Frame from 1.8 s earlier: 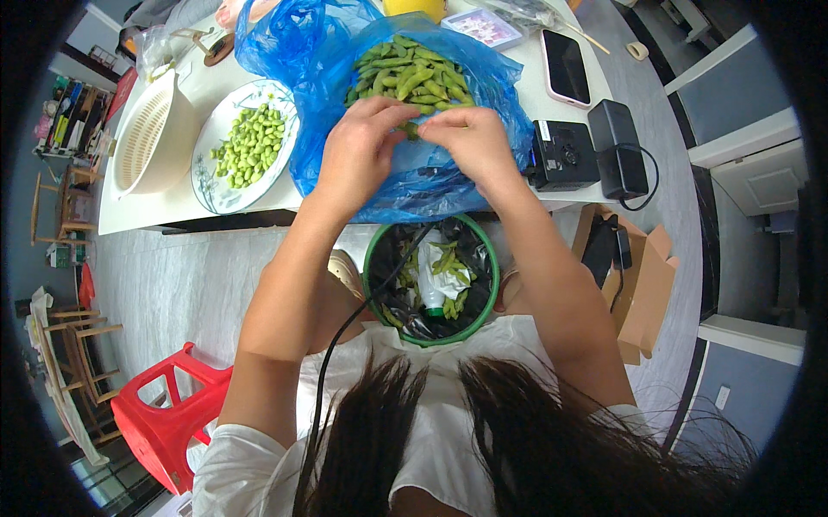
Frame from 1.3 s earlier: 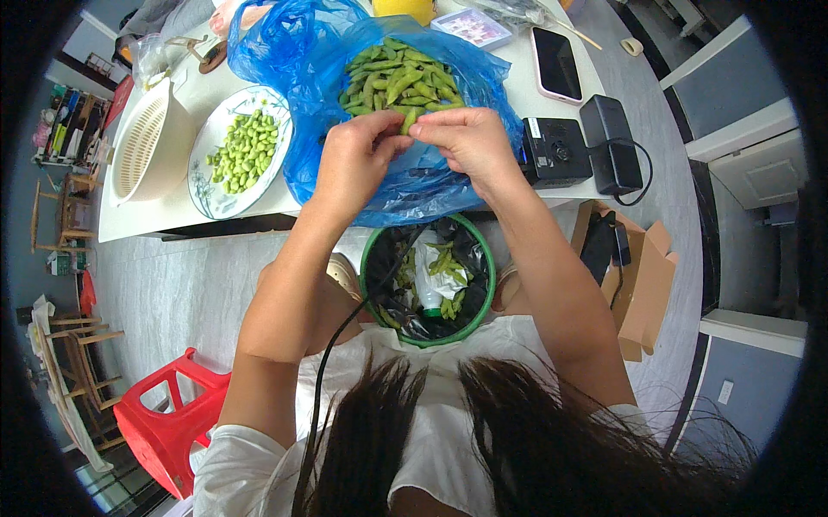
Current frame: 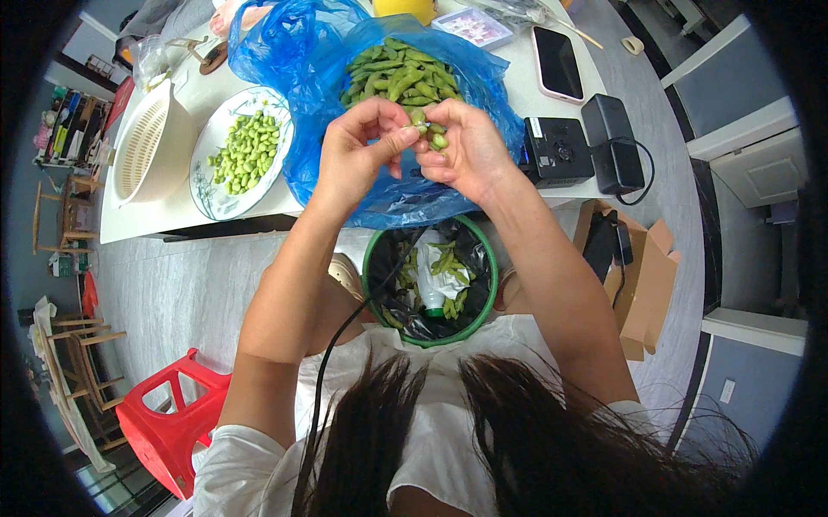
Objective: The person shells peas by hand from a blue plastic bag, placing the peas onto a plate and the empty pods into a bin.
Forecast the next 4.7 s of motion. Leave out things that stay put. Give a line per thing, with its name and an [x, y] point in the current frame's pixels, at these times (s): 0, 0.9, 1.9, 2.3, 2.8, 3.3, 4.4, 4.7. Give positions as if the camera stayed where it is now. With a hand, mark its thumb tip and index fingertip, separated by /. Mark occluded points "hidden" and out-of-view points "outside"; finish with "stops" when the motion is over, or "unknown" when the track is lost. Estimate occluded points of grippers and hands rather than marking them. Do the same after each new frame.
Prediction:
green pea pod: [418, 120] [431, 175] hidden hidden hidden hidden hidden hidden
handful of shelled peas: [437, 137] [451, 130] hidden hidden hidden [445, 140] [438, 124] [345, 87]
left hand: [414, 130]/[409, 124] [414, 192]/[410, 164] [403, 133]/[398, 119] [403, 139]/[402, 123] [400, 144]/[404, 138] [398, 117]/[402, 113] [450, 246]/[451, 232] [410, 148]/[411, 144]
right hand: [432, 111]/[426, 123] [453, 96]/[424, 102] [420, 124]/[416, 126] [418, 128]/[417, 132] [420, 126]/[423, 129] [423, 119]/[424, 126] [446, 89]/[423, 92] [331, 54]/[317, 62]

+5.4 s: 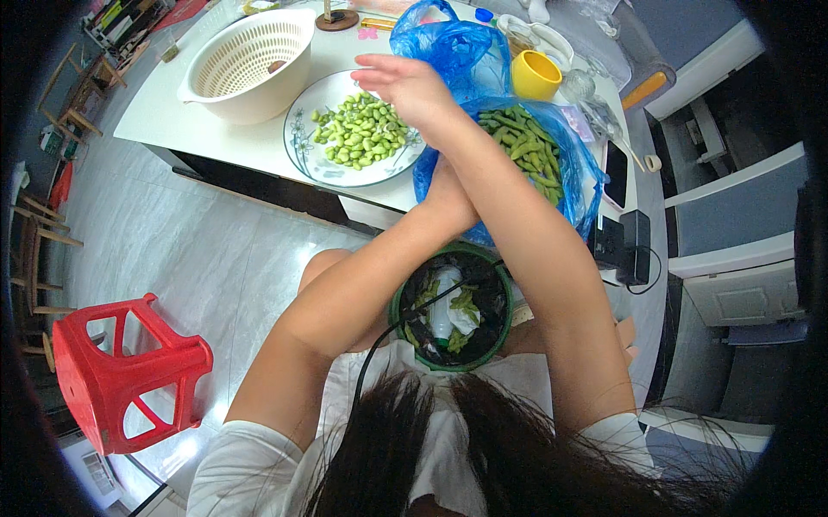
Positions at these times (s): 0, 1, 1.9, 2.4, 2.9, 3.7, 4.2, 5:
single shelled pea: hidden hidden hidden [378, 112] [445, 105] hidden hidden hidden
blue plastic bag of pea pods: [515, 168] [508, 188] [513, 180] [512, 182] [511, 188] [504, 181] stops
left hand: [503, 182]/[496, 149] [474, 184]/[475, 141] [497, 178]/[494, 151] [494, 180]/[484, 147] [470, 182]/[469, 154] [453, 183]/[464, 160] [506, 197]/[518, 170] [510, 198]/[505, 187]
right hand: [369, 86]/[355, 64] [485, 121]/[474, 112] [396, 135]/[382, 127] [386, 118]/[379, 114] [460, 98]/[444, 95] [534, 207]/[540, 182] [535, 197]/[535, 185] [523, 193]/[519, 194]

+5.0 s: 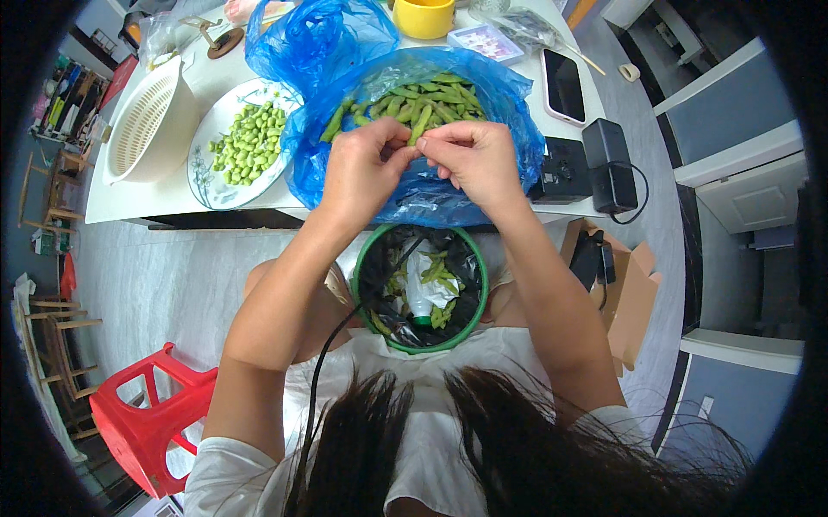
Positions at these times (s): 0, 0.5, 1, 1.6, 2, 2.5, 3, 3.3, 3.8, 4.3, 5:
green pea pod: [419, 125] [425, 125] [434, 117] [430, 127] [427, 124] [433, 124] [438, 122] [439, 125] [447, 157] hidden hidden
left hand: [415, 153]/[406, 142] [424, 149]/[416, 142] [411, 123]/[417, 118] [436, 153]/[419, 147] [431, 152]/[418, 145] [437, 156]/[424, 146] [432, 145]/[423, 142] [425, 141]/[414, 135] [435, 183]/[420, 171] [386, 142]/[398, 126] [419, 152]/[418, 129]
right hand: [424, 142]/[422, 144] [436, 137]/[434, 143] [444, 123]/[441, 129] [443, 122]/[435, 133] [445, 122]/[439, 132] [450, 123]/[441, 132] [456, 125]/[450, 130] [456, 130]/[446, 133] [468, 128]/[453, 127] [449, 170]/[443, 164] [429, 137]/[430, 141]

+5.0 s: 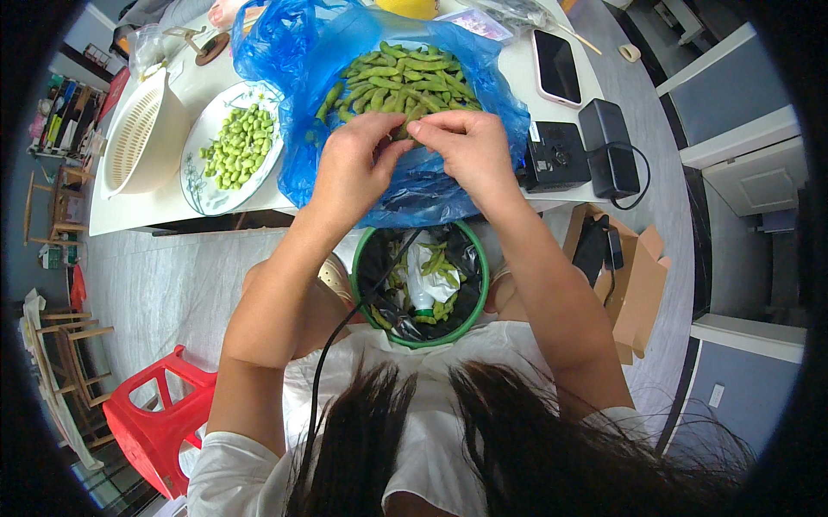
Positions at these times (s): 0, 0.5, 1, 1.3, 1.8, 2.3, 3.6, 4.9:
few shelled peas: hidden hidden hidden hidden [447, 136] [444, 138] hidden [430, 129]
left hand: [404, 144]/[402, 121] [398, 144]/[389, 128] [413, 136]/[402, 130] [395, 123]/[395, 118] [392, 119]/[398, 116] [389, 116]/[403, 113] [386, 104]/[377, 90] [416, 251]/[432, 228]
right hand: [414, 129]/[416, 133] [412, 130]/[409, 131] [424, 121]/[421, 129] [424, 114]/[421, 122] [426, 113]/[424, 124] [426, 114]/[426, 121] [407, 119]/[405, 116] [448, 88]/[411, 90]

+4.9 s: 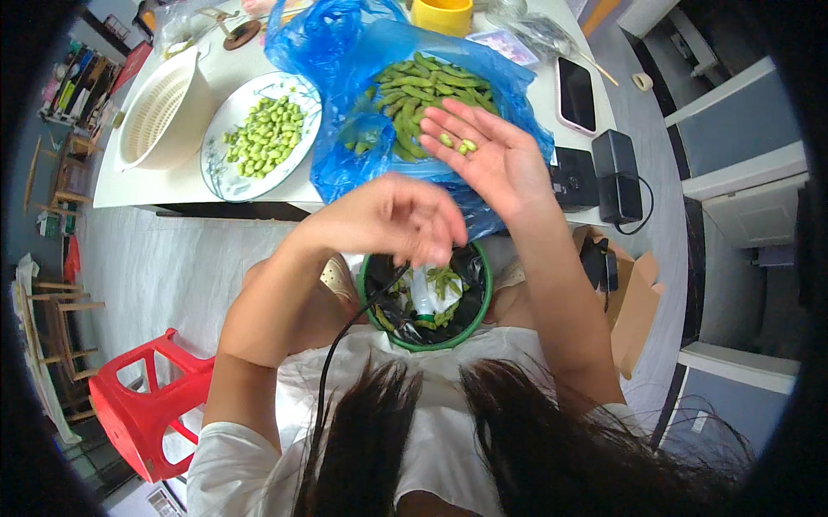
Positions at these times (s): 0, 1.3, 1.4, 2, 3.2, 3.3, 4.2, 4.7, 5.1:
green pea pod: hidden hidden hidden [419, 131] [449, 153] [447, 154] [442, 127] [422, 121] [431, 119]
left hand: [443, 256]/[456, 236] [354, 149]/[360, 134] [354, 149]/[359, 137] [405, 141]/[411, 132] [437, 175]/[433, 164] [437, 174]/[433, 162] [427, 130]/[431, 132] [408, 128]/[407, 130] [419, 128]/[417, 130]
right hand: [481, 107]/[444, 104] [429, 100]/[416, 92] [447, 116]/[434, 107] [426, 142]/[431, 135] [461, 153]/[461, 165] [461, 151]/[462, 163] [461, 124]/[470, 138] [505, 120]/[506, 118] [580, 135]/[599, 128]

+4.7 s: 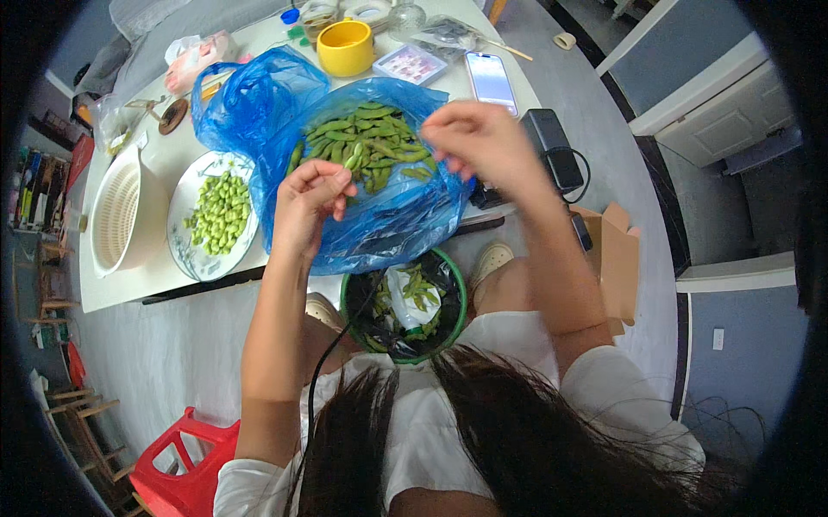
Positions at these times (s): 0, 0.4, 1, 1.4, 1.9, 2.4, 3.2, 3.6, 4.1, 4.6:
green pea pod: [354, 162] [363, 156] [366, 159] stops
left hand: [344, 172]/[344, 174] [354, 169]/[353, 170] [357, 173]/[355, 172] [362, 175]/[361, 174] [365, 175]/[362, 175] unknown
right hand: [427, 140]/[429, 136] [513, 123]/[531, 109] [519, 81]/[527, 81] [505, 78]/[518, 76] [498, 77]/[517, 77] [502, 77]/[515, 69] [491, 79]/[512, 57] [496, 87]/[510, 49] [497, 82]/[510, 49] [507, 83]/[515, 56]

